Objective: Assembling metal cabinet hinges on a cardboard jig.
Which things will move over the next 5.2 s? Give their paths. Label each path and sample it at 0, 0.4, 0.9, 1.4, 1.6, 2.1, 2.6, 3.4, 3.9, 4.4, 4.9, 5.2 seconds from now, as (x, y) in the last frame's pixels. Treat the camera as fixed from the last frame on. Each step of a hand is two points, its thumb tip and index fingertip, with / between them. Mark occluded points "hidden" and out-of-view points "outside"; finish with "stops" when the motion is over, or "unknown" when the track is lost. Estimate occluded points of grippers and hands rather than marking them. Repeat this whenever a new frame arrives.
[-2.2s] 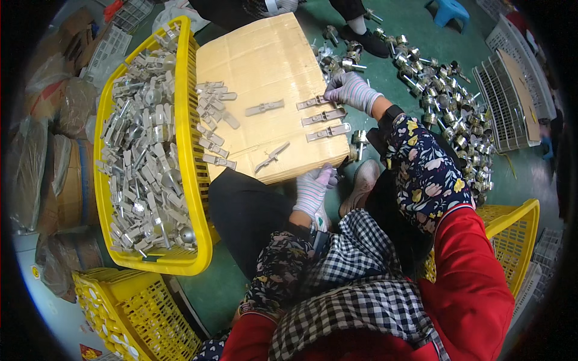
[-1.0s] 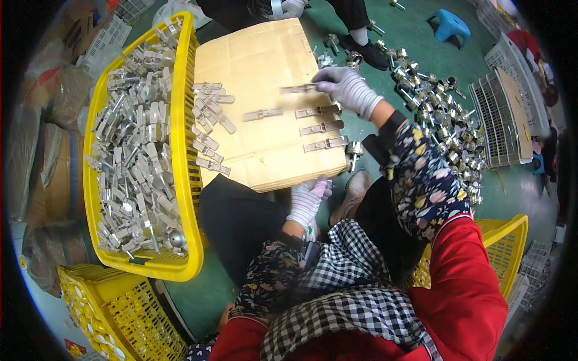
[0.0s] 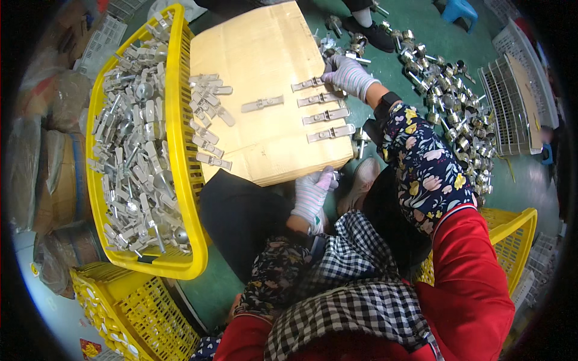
grey metal hinge clip: (319, 99) (319, 98) (317, 100) (312, 86) (315, 96) (315, 96) (316, 96) stops
grey metal hinge clip: (263, 104) (263, 104) (263, 104) (263, 104) (263, 104) (263, 104) (263, 104) (263, 104) (285, 81) (308, 60) (307, 69) (307, 69)
left hand: (331, 167)/(335, 178) (330, 165)/(334, 172) (331, 165)/(335, 171) (332, 167)/(335, 173) (331, 165)/(334, 173) (331, 167)/(336, 174) (331, 166)/(335, 175) (329, 163)/(334, 173) (321, 169)/(327, 169) (332, 170)/(336, 176) stops
right hand: (325, 77)/(331, 74) (328, 88)/(339, 84) (334, 92)/(336, 87) (331, 82)/(334, 79) (331, 89)/(332, 88) (329, 89)/(332, 89) (330, 90)/(333, 90) (299, 92)/(302, 85) (251, 109)/(253, 105) (324, 55)/(324, 52) (320, 64)/(320, 62) (318, 65)/(319, 63)

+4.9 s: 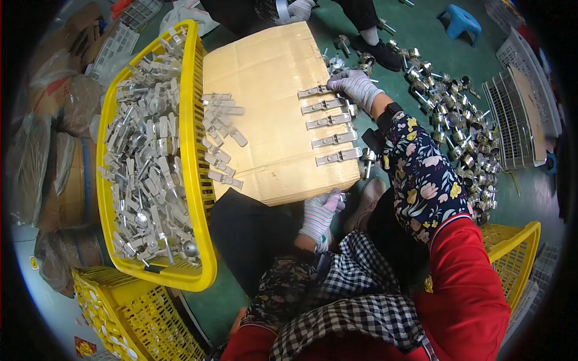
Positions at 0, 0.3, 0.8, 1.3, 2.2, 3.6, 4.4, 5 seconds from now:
grey metal hinge clip: (226, 179) (226, 179) (226, 179) (226, 179) hidden (285, 77) (309, 78) (310, 80)
left hand: (338, 189)/(342, 197) (337, 189)/(342, 197) (338, 188)/(342, 194) (342, 191)/(335, 178) (332, 207)/(337, 191) (338, 190)/(341, 195) (338, 194)/(344, 199) (338, 196)/(342, 201)
right hand: (328, 86)/(328, 83) (326, 86)/(328, 84) (330, 87)/(339, 81) (229, 149)/(243, 144) (237, 160)/(241, 159) (306, 71)/(306, 66) (324, 75)/(324, 75) (322, 77)/(325, 75)

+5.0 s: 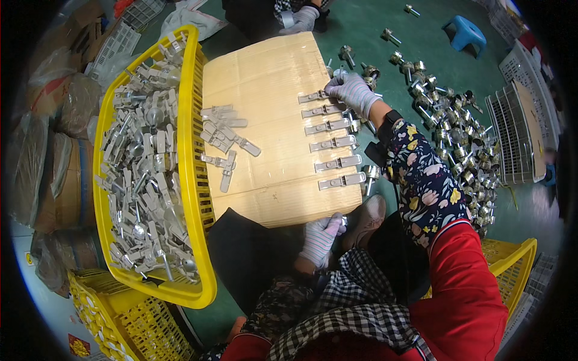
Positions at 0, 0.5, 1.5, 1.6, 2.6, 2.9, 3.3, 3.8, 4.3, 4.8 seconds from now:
round metal hub with threaded stem: hidden hidden (402, 145) (405, 146) (324, 165) (324, 167) (324, 168) (324, 165) (325, 163) (329, 164)
left hand: (338, 215)/(342, 220) (325, 210)/(330, 216) (339, 207)/(343, 212) (337, 206)/(341, 211) (349, 198)/(352, 204) (343, 191)/(347, 199) (340, 190)/(344, 200) (327, 166)/(330, 179) (329, 187)/(312, 156) (338, 175)/(317, 167)
right hand: (326, 91)/(329, 89) (358, 97)/(368, 89) (402, 160)/(407, 151) (403, 157)/(405, 146) (339, 178)/(324, 150) (345, 190)/(325, 151) (343, 195)/(324, 152) (337, 182)/(324, 154) (330, 173)/(327, 151) (334, 153)/(331, 138)

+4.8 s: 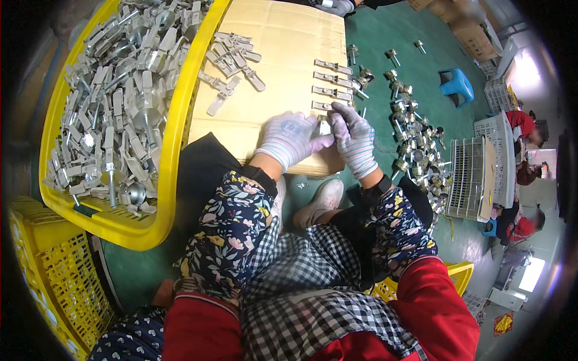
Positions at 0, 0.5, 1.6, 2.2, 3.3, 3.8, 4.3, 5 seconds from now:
round metal hub with threaded stem: (323, 127) (322, 125) (331, 113) (325, 113) (324, 104) (332, 100) (325, 95) (327, 90)
left hand: (329, 139)/(307, 127) (331, 128)/(309, 126) (324, 113)/(314, 112) (329, 92)/(317, 103) (311, 73)/(301, 85) (325, 88)/(317, 91) (329, 69)/(316, 89) (314, 19)/(298, 52)
right hand: (334, 118)/(334, 106) (326, 140)/(334, 102) (320, 127)/(330, 100) (331, 112)/(333, 79) (329, 117)/(330, 86) (336, 117)/(335, 85) (325, 98)/(331, 69) (332, 106)/(329, 67)

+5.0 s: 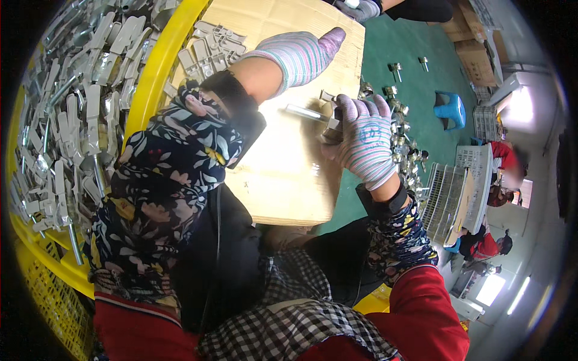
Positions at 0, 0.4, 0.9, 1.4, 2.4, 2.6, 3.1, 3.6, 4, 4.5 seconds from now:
round metal hub with threaded stem: (333, 124) (339, 117) (334, 105) (336, 93) hidden hidden hidden (306, 151) (314, 138) (334, 121)
left hand: (344, 32)/(308, 66) (338, 57)/(301, 77) (341, 74)/(305, 89) (338, 76)/(317, 85) (337, 33)/(328, 30) (326, 53)/(308, 59) (296, 179)/(283, 167) (306, 133)/(296, 138) (319, 120)/(304, 120) (332, 107)/(316, 107)
right hand: (333, 143)/(343, 97) (337, 138)/(346, 95) (336, 125)/(339, 92) (336, 115)/(352, 73) (339, 57)/(344, 40) (333, 88)/(337, 67) (309, 194)/(314, 167) (314, 166)/(329, 141) (326, 157)/(336, 129) (337, 145)/(343, 113)

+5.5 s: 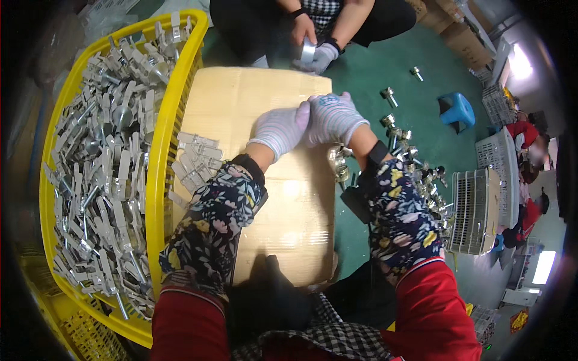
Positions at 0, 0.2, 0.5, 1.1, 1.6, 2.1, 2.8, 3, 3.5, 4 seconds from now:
round metal hub with threaded stem: (308, 194) (307, 195) (305, 196) hidden hidden hidden (308, 145) (312, 188) (346, 282) (299, 328)
left hand: (304, 112)/(297, 112) (298, 145)/(292, 140) (296, 168)/(288, 172) (299, 110)/(289, 124) (299, 99)/(287, 108) (299, 93)/(287, 106) (299, 132)/(293, 140) (291, 189)/(287, 173) (325, 313)/(310, 304) (287, 351)/(289, 329)
right hand: (311, 141)/(317, 114) (311, 175)/(315, 152) (306, 200)/(318, 166) (307, 142)/(313, 113) (310, 126)/(311, 106) (311, 126)/(312, 103) (315, 160)/(318, 141) (316, 197)/(315, 166) (435, 247)/(352, 220) (374, 335)/(358, 307)

